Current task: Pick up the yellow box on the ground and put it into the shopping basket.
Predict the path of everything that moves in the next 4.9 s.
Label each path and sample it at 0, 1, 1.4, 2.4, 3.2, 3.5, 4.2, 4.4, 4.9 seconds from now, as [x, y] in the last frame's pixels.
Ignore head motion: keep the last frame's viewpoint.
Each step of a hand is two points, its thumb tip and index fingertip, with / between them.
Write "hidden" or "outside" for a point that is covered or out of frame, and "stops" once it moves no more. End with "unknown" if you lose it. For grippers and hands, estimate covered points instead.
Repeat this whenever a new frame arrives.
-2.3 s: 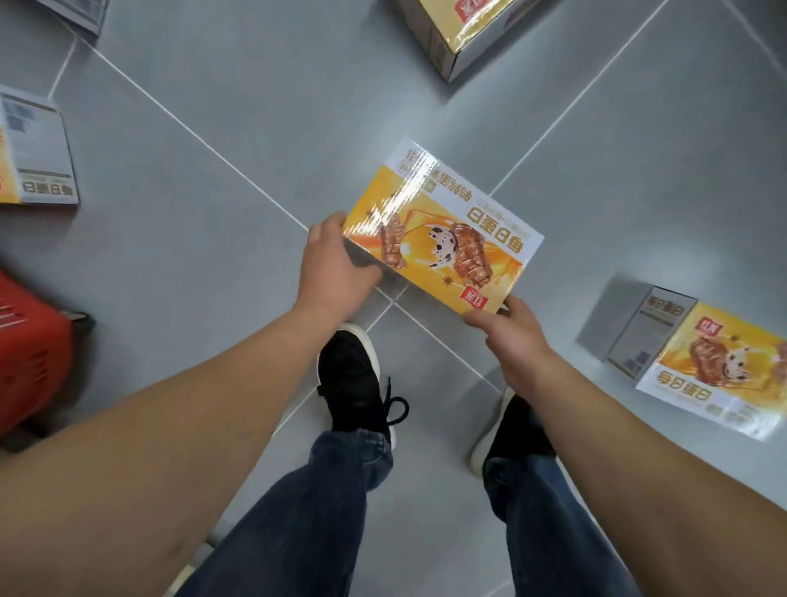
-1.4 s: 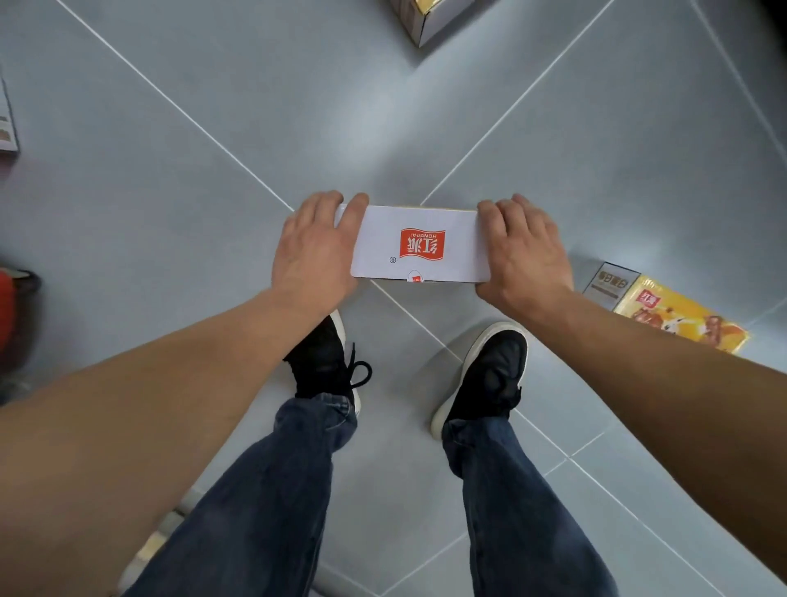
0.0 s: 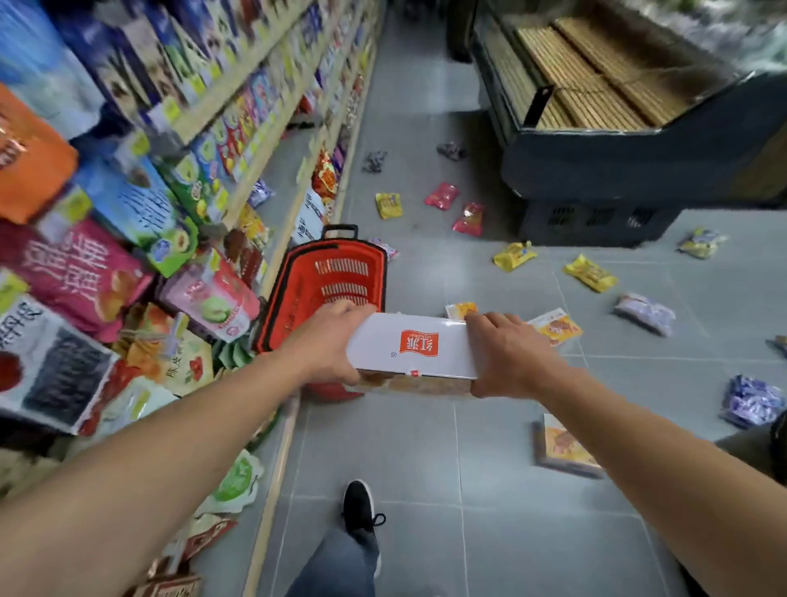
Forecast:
yellow and white snack box: [416, 351] [308, 205] [328, 223] [343, 305] [346, 314] [339, 295] [336, 302] stops
left hand: [359, 380]/[373, 308] [265, 216]/[269, 169] [293, 216]/[297, 191] [317, 304]/[323, 286] [330, 311]/[328, 296] [335, 289]/[327, 281] [340, 250]/[334, 235] [350, 250]/[347, 228] [470, 378]/[481, 342]
right hand: [468, 392]/[467, 324] [331, 210]/[332, 167] [348, 224]/[350, 198] [358, 303]/[355, 283] [354, 315]/[356, 294] [346, 291]/[350, 282] [369, 258]/[376, 243] [375, 273]/[393, 250] [496, 432]/[533, 414]

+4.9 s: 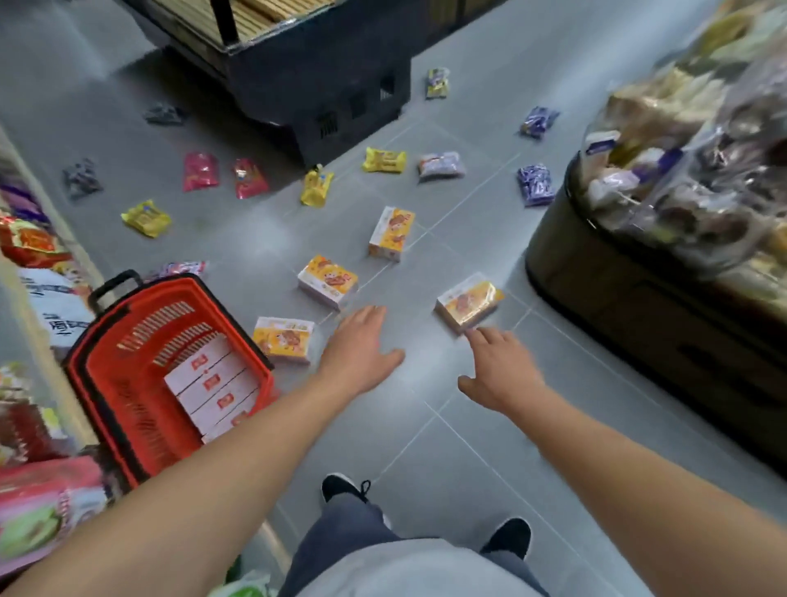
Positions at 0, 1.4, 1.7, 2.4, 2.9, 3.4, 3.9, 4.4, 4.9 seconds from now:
yellow and white snack box: hidden [668, 422] [625, 435] [598, 435] [596, 435] [593, 436] [647, 413] [688, 406] [625, 554]
left hand: [402, 351]/[382, 308] [650, 427]/[635, 405] [604, 436]/[593, 417] [579, 432]/[559, 406] [570, 441]/[559, 405] [566, 439]/[581, 412] [608, 421]/[625, 384] [651, 440]/[651, 368] outside/[570, 539]
right hand: [458, 375]/[469, 332] [707, 464]/[706, 449] [652, 467]/[652, 451] [616, 447]/[642, 437] [618, 465]/[632, 439] [609, 460]/[609, 426] [678, 444]/[667, 400] [730, 434]/[703, 364] [701, 548]/[628, 480]

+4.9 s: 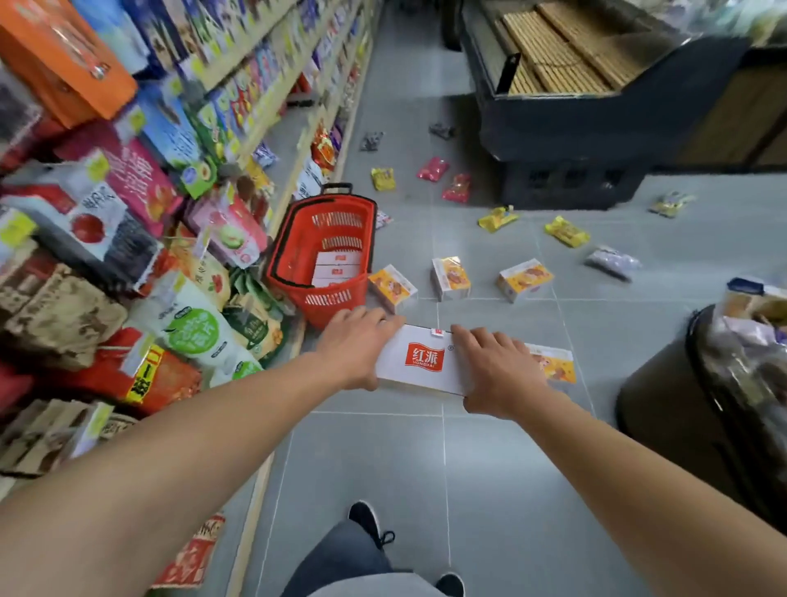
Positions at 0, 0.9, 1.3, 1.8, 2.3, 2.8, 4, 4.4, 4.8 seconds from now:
yellow and white snack box: [422, 358] [247, 263] [284, 211] [299, 187] [307, 201] [318, 230] [332, 226] stops
left hand: [378, 383]/[401, 318] [214, 286]/[222, 234] [259, 230]/[262, 191] [275, 202]/[282, 173] [283, 212]/[295, 190] [299, 240]/[307, 225] [317, 238]/[320, 224] [325, 233]/[321, 220] [336, 216]/[334, 210]
right hand: [466, 400]/[455, 324] [279, 288]/[266, 228] [309, 226]/[296, 184] [317, 196]/[309, 164] [323, 209]/[321, 188] [333, 236]/[329, 221] [346, 231]/[345, 223] [342, 233]/[341, 219] [351, 218]/[359, 213]

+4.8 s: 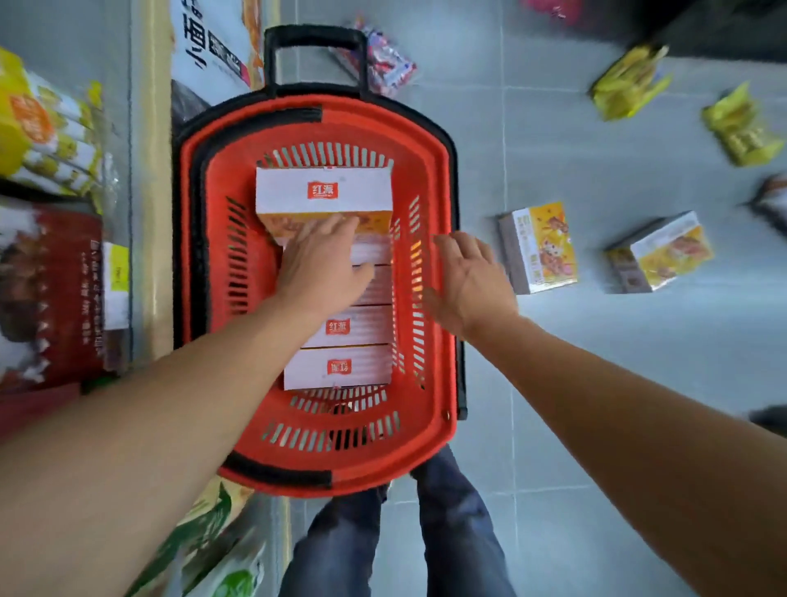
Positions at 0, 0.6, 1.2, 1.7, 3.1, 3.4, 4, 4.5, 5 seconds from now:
yellow and white snack box: hidden [468, 274] [468, 274] [444, 274] [500, 305] [497, 307] [558, 304] [771, 345] outside
left hand: [369, 263]/[352, 221] [537, 296]/[522, 259] [532, 309]/[509, 292] [458, 295]/[442, 298] [479, 332]/[462, 291] [478, 329]/[476, 285] [524, 329]/[529, 278] [693, 403]/[717, 275] outside
right hand: [425, 289]/[437, 246] [585, 360]/[597, 317] [573, 317]/[570, 288] [485, 302]/[482, 279] [525, 322]/[534, 282] [511, 323]/[505, 279] [585, 323]/[575, 275] outside outside

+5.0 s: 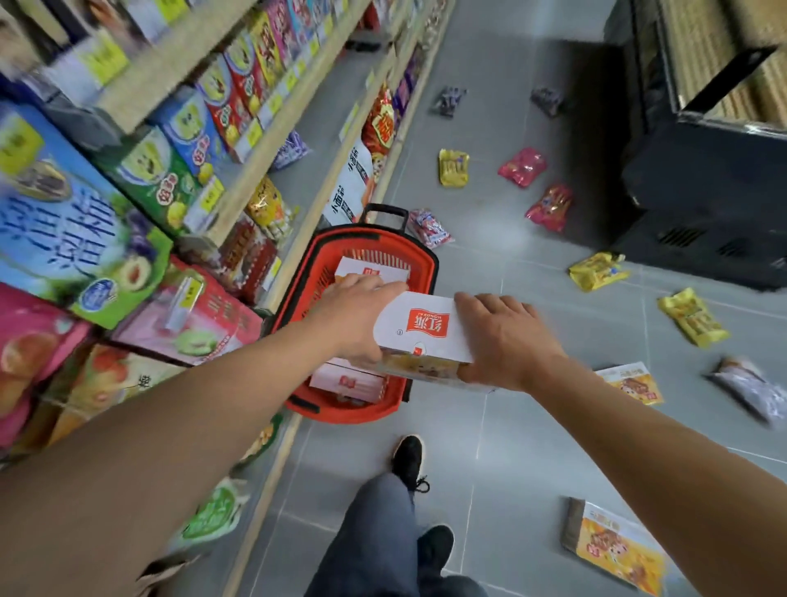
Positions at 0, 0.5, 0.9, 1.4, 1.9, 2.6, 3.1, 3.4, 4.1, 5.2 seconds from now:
yellow and white snack box: [425, 332] [309, 298] [308, 304] [340, 312] [356, 302] stops
left hand: [384, 363]/[402, 284] [274, 329]/[291, 255] [276, 325]/[295, 268] [313, 326]/[327, 289] [334, 313]/[345, 284] [339, 316]/[339, 288] [347, 329]/[345, 309] [387, 356]/[389, 337] [577, 525]/[572, 490] [611, 532]/[601, 509]
right hand: [445, 371]/[456, 293] [323, 331]/[337, 257] [322, 330]/[335, 269] [352, 332]/[360, 291] [368, 320]/[372, 288] [370, 320]/[375, 293] [370, 340]/[381, 319] [416, 386]/[436, 369] [600, 588]/[623, 572] [648, 569]/[663, 559]

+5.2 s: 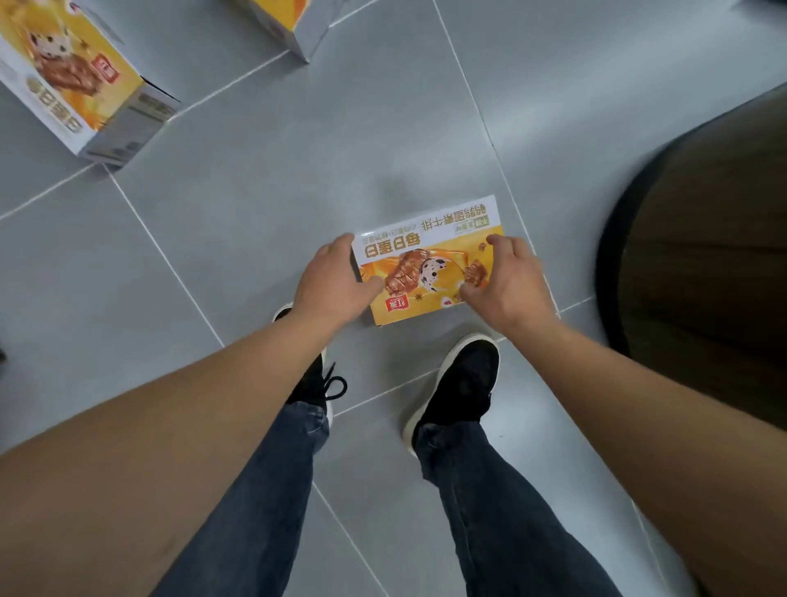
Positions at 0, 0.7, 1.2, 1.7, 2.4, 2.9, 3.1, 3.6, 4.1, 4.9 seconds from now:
yellow and white snack box: [429, 260] [419, 261] [409, 260] [407, 274] hidden hidden hidden hidden hidden outside
left hand: [378, 282]/[357, 248] [375, 285]/[353, 253] [353, 301]/[346, 227] [229, 368]/[254, 202] unknown
right hand: [464, 285]/[490, 242] [475, 269]/[503, 228] [460, 280]/[448, 213] [519, 385]/[506, 195] unknown

